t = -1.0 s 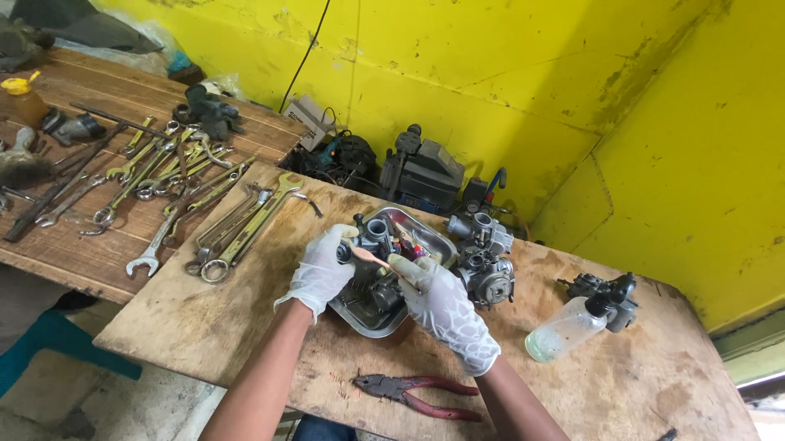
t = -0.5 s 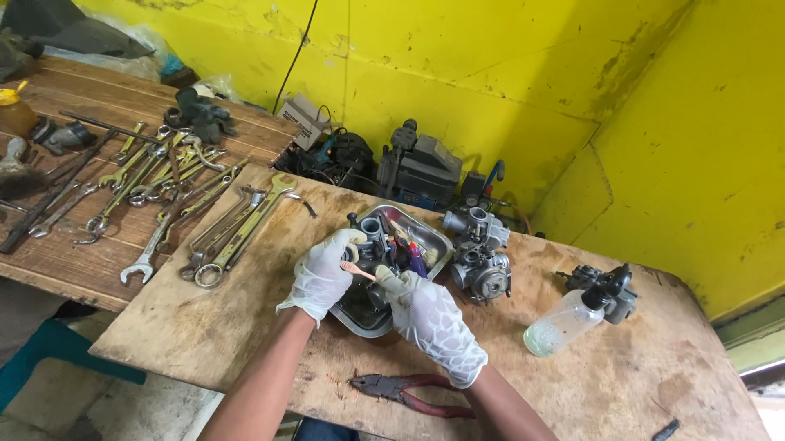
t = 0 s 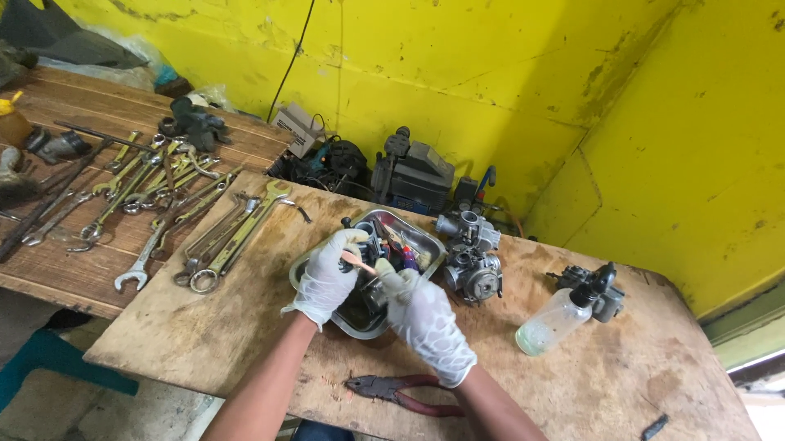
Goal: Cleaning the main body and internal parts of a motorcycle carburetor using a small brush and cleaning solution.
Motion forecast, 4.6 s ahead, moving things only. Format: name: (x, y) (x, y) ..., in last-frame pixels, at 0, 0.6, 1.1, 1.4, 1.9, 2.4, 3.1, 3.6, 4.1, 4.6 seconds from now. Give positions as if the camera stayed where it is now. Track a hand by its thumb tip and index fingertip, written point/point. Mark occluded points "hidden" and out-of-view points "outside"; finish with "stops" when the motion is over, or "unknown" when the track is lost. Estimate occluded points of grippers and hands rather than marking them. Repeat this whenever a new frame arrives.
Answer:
peach-colored toothbrush: (368, 268) (373, 271) (378, 271) (372, 273) (388, 268) (377, 278) (377, 278) (375, 269) (378, 289) (379, 277)
left hand: (355, 261)/(366, 239) (352, 258)/(369, 239) (349, 269)/(374, 241) (345, 261)/(364, 235) (373, 271)/(383, 248) (356, 268)/(375, 239) (353, 266)/(377, 239) (365, 269)/(382, 241) (365, 276)/(378, 244) (357, 270)/(377, 235)
right hand: (382, 265)/(384, 284) (405, 290)/(387, 260) (415, 293)/(392, 258) (420, 294)/(387, 262) (419, 307)/(390, 272) (429, 300)/(391, 267) (415, 310)/(398, 277) (417, 289)/(390, 259) (406, 312)/(392, 284) (401, 283)/(409, 277)

